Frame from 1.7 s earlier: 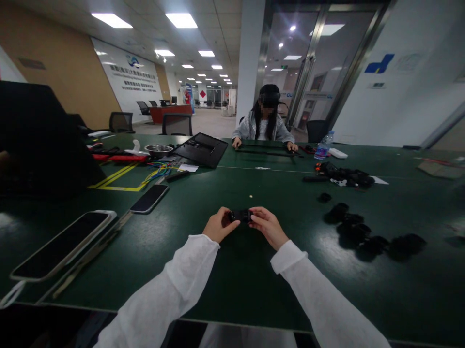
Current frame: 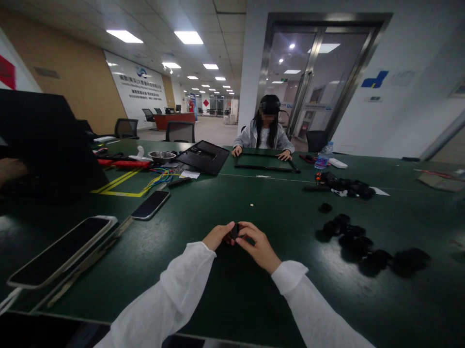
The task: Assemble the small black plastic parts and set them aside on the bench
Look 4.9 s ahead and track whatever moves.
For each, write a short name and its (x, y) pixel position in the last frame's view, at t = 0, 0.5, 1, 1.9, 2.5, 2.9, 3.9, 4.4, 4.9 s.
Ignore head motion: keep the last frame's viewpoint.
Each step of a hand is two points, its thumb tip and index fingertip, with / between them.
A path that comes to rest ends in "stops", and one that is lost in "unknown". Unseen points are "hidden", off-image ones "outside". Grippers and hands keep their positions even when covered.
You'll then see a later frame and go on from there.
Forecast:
black plastic ring nut: (234, 231) (316, 226) (328, 228) (327, 224) (329, 227) (328, 233) hidden hidden hidden
black plastic connector body: (380, 259) (380, 259) (380, 259) (380, 259) (380, 259) (352, 249) (293, 226) (247, 219) (246, 222)
black plastic ring nut: (369, 266) (369, 266) (369, 266) (369, 266) (369, 266) (343, 253) (287, 224) (241, 220) (240, 219)
left hand: (234, 221)/(236, 238) (204, 205)/(209, 210) (204, 207)/(209, 210) (204, 208)/(209, 211) (204, 209)/(209, 211) (205, 209)/(210, 211) (223, 217)/(222, 217) (243, 227)/(244, 217) (240, 227)/(240, 214)
right hand: (241, 238)/(238, 239) (313, 226)/(315, 229) (331, 230)/(327, 227) (332, 225)/(327, 218) (336, 224)/(330, 218) (373, 238)/(380, 232) (295, 222)/(297, 216) (251, 221)/(251, 215) (250, 220)/(249, 219)

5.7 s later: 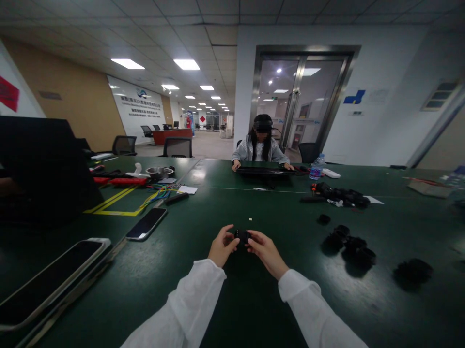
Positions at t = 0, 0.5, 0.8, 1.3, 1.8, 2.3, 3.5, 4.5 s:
left hand: (238, 240)/(235, 227) (239, 241)/(237, 232) (237, 236)/(235, 244) (236, 243)/(236, 231) (238, 244)/(239, 229) (237, 239)/(235, 245) (238, 243)/(238, 234) (240, 244)/(238, 232)

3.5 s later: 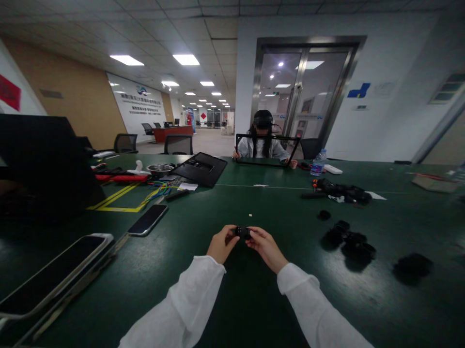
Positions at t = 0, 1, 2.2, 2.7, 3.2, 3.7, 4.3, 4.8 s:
left hand: (237, 238)/(238, 229) (239, 239)/(238, 227) (237, 237)/(237, 228) (237, 235)/(233, 243) (239, 239)/(237, 226) (239, 238)/(237, 235) (239, 239)/(235, 228) (238, 240)/(238, 230)

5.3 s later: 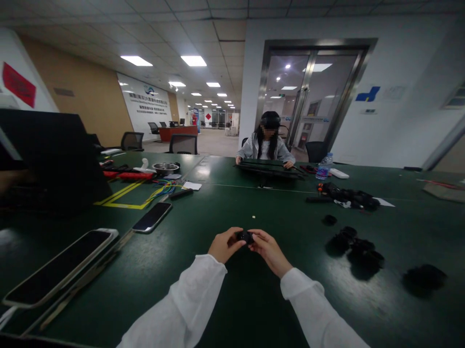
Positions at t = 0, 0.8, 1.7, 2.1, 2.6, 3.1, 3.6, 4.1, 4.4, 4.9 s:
left hand: (243, 242)/(243, 231) (243, 247)/(247, 232) (244, 241)/(240, 241) (244, 245)/(242, 233) (243, 246)/(245, 230) (241, 238)/(238, 245) (244, 241)/(241, 233) (244, 243)/(239, 238) (240, 238)/(236, 244) (241, 238)/(237, 238)

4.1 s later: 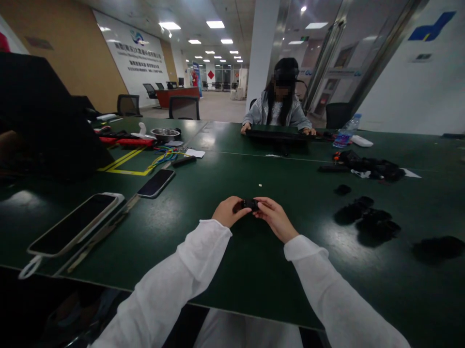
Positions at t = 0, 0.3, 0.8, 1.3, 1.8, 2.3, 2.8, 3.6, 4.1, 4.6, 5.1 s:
left hand: (249, 210)/(244, 205) (245, 205)/(241, 211) (246, 205)/(242, 205) (244, 202)/(243, 201) (248, 209)/(240, 210) (245, 210)/(248, 202) (244, 206)/(247, 203) (247, 211)/(247, 197) (246, 206)/(238, 214) (245, 210)/(248, 198) (245, 211)/(248, 197)

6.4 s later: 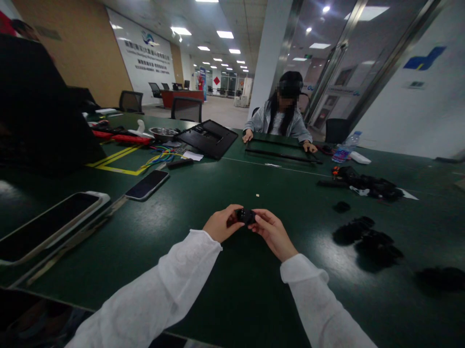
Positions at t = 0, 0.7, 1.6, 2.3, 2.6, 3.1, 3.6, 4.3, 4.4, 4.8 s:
black plastic connector body: (249, 217) (250, 217) (249, 220) (250, 215) (250, 214) (249, 213) (292, 218) (339, 223) (339, 225) (342, 228)
black plastic ring nut: (240, 215) (240, 213) (241, 219) (241, 212) (241, 213) (230, 210) (218, 195) (211, 191) (212, 191) (236, 205)
left hand: (242, 224)/(243, 209) (242, 221)/(242, 206) (239, 212)/(236, 220) (241, 218)/(242, 206) (242, 222)/(243, 208) (237, 211)/(232, 215) (223, 201)/(216, 192) (216, 196)/(210, 188) (217, 196)/(211, 188) (236, 211)/(236, 205)

